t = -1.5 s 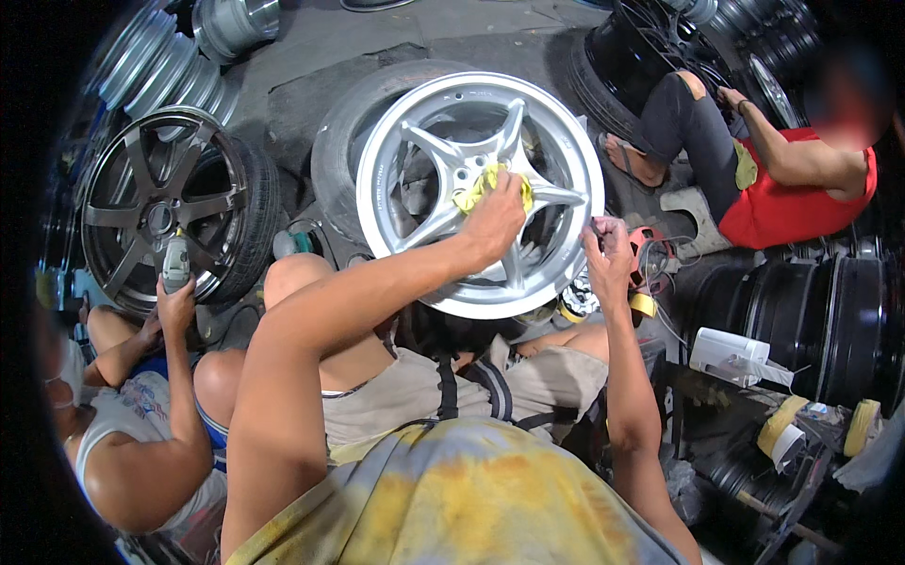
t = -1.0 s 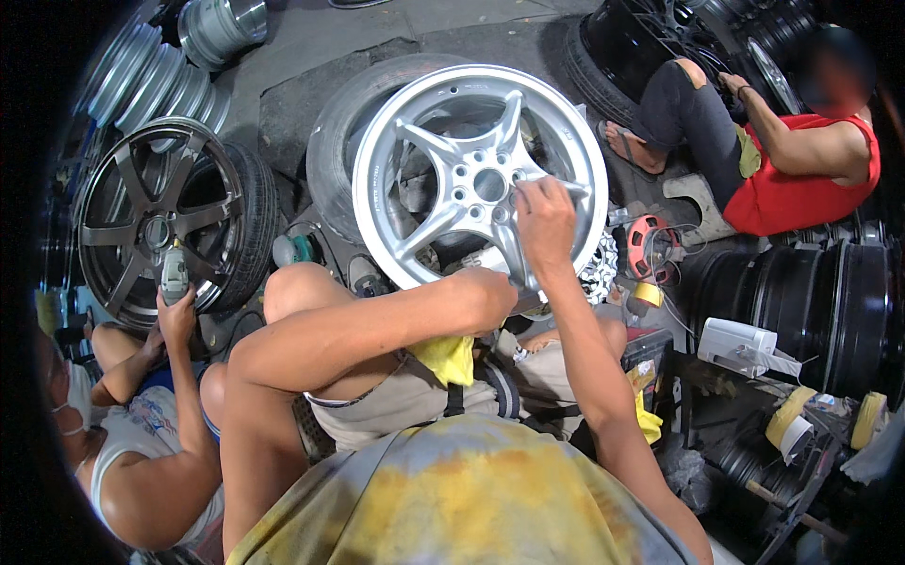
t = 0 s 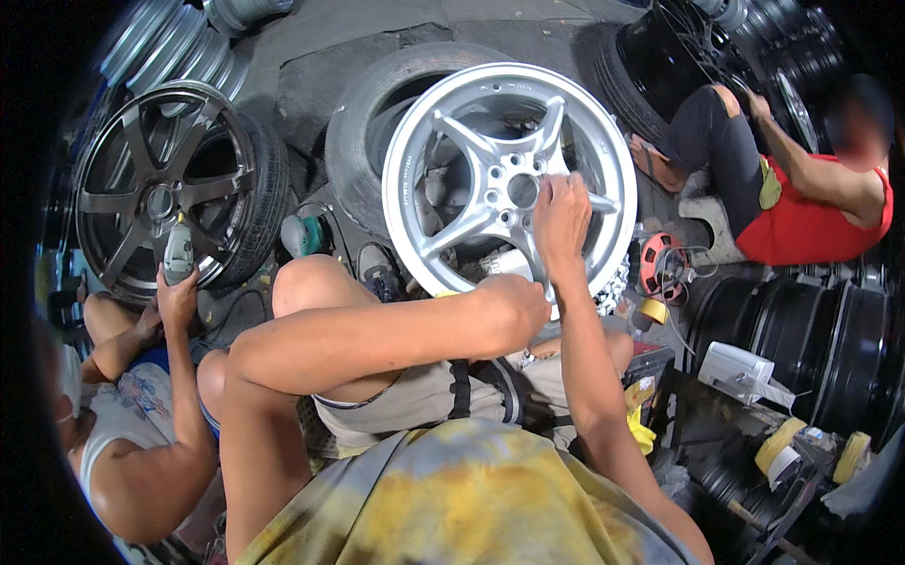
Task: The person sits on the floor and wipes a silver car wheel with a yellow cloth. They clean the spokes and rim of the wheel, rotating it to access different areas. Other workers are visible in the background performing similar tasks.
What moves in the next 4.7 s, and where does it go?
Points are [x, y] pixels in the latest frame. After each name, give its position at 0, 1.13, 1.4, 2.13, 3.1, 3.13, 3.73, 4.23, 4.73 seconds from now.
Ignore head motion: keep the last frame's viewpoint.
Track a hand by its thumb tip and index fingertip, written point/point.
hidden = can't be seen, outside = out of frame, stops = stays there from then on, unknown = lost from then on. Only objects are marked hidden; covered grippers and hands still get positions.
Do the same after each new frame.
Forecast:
small piece of sandpaper: [552, 178] [554, 185] [558, 178] [535, 173] [532, 160] [531, 162] [507, 157] [519, 165] [507, 177]
right hand: [547, 185]/[548, 185] [547, 194]/[550, 190] [552, 189]/[554, 188] [534, 183]/[535, 178] [537, 171]/[535, 167] [536, 169]/[533, 165] [516, 172]/[511, 160] [523, 184]/[517, 172] [520, 192]/[508, 177]

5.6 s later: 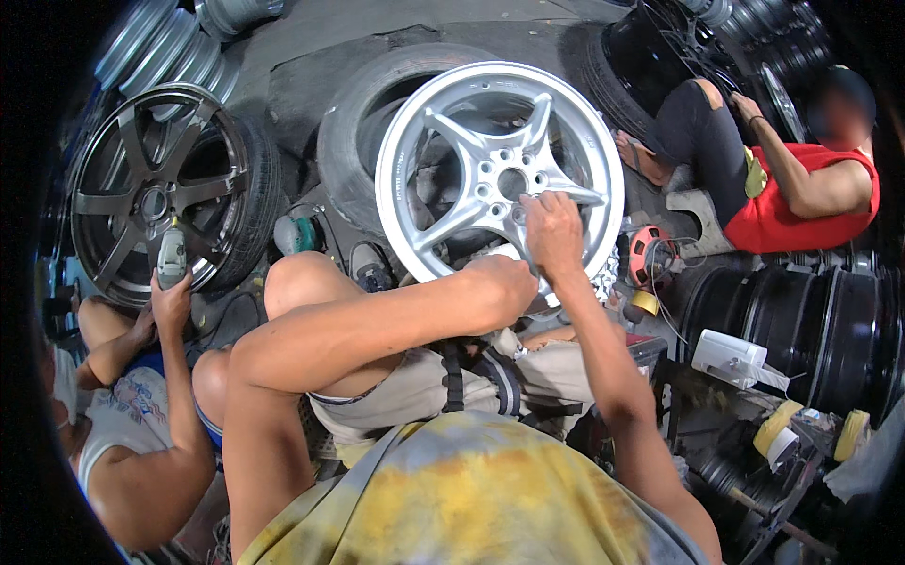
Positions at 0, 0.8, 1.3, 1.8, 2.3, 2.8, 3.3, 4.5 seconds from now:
yellow wiping cloth: hidden [503, 185] [442, 224] [451, 195] [444, 167] [452, 171] [445, 168] [429, 162]
small piece of sandpaper: [525, 202] [597, 256] [549, 211] [537, 193] [539, 198] [540, 202] [537, 222] [518, 240]
left hand: [497, 307]/[500, 301] [515, 228]/[532, 211] [440, 208]/[439, 203] [451, 172]/[448, 161] [438, 147]/[438, 140] [445, 152]/[449, 146] [446, 143]/[444, 140] [442, 135]/[440, 132]
right hand: [531, 213]/[526, 199] [589, 253]/[589, 247] [551, 225]/[553, 207] [535, 207]/[534, 193] [546, 212]/[541, 198] [545, 221]/[540, 207] [549, 242]/[540, 227] [519, 264]/[516, 241]

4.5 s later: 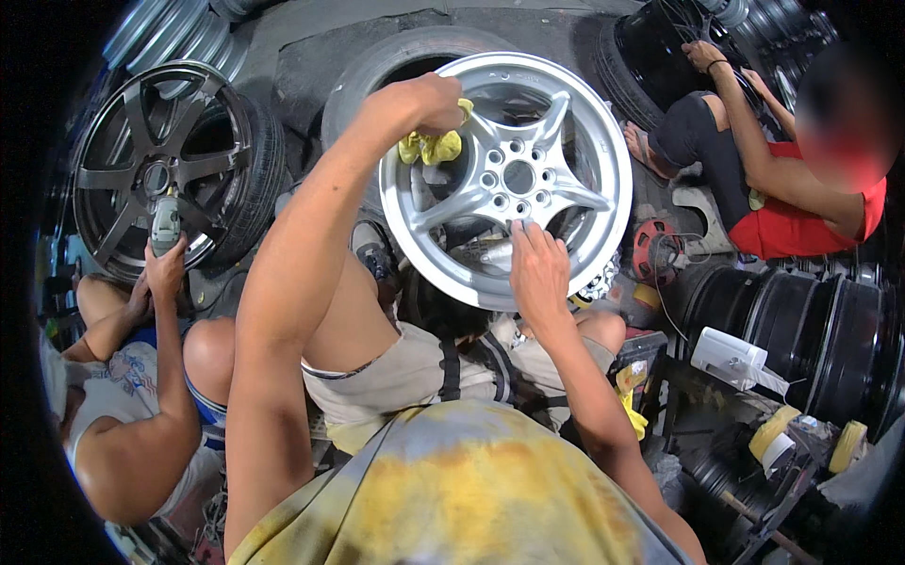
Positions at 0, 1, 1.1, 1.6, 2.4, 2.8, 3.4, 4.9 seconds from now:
silver five-spoke car wheel: [512, 178] [514, 181] [514, 180] [511, 180] [512, 182] [515, 182] [510, 182] [517, 145]
yellow wiping cloth: [434, 141] [461, 138] [469, 130] [493, 135] [470, 185] [523, 184] [554, 106] [441, 68]
small piece of sandpaper: [520, 225] [514, 208] [514, 224] [583, 186] [563, 173] [569, 179] [631, 242] [561, 274]
left hand: [449, 115]/[447, 113] [472, 108]/[467, 107] [481, 102]/[474, 102] [518, 155]/[536, 132] [509, 235]/[511, 229] [494, 195]/[502, 181] [547, 116]/[545, 109] [440, 69]/[423, 56]
right hand: [520, 249]/[519, 226] [514, 224]/[515, 216] [515, 235]/[516, 232] [585, 196]/[586, 180] [564, 185]/[558, 166] [571, 190]/[568, 178] [640, 250]/[635, 240] [577, 263]/[573, 255]

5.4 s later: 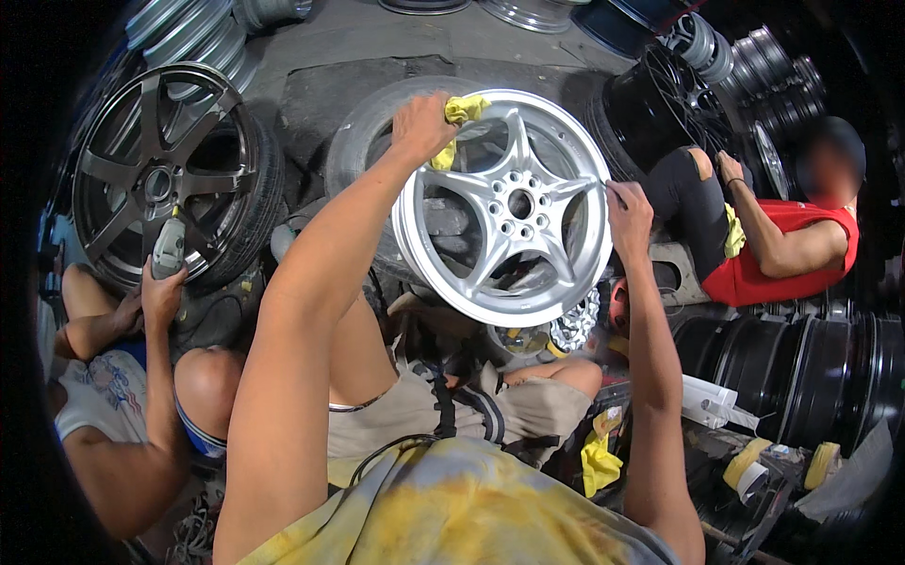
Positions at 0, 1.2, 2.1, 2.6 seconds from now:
small piece of sandpaper: [611, 189] [597, 224] [596, 161] [598, 168]
right hand: [611, 191]/[611, 181] [602, 236]/[597, 223] [601, 178]/[592, 160] [601, 175]/[599, 174]

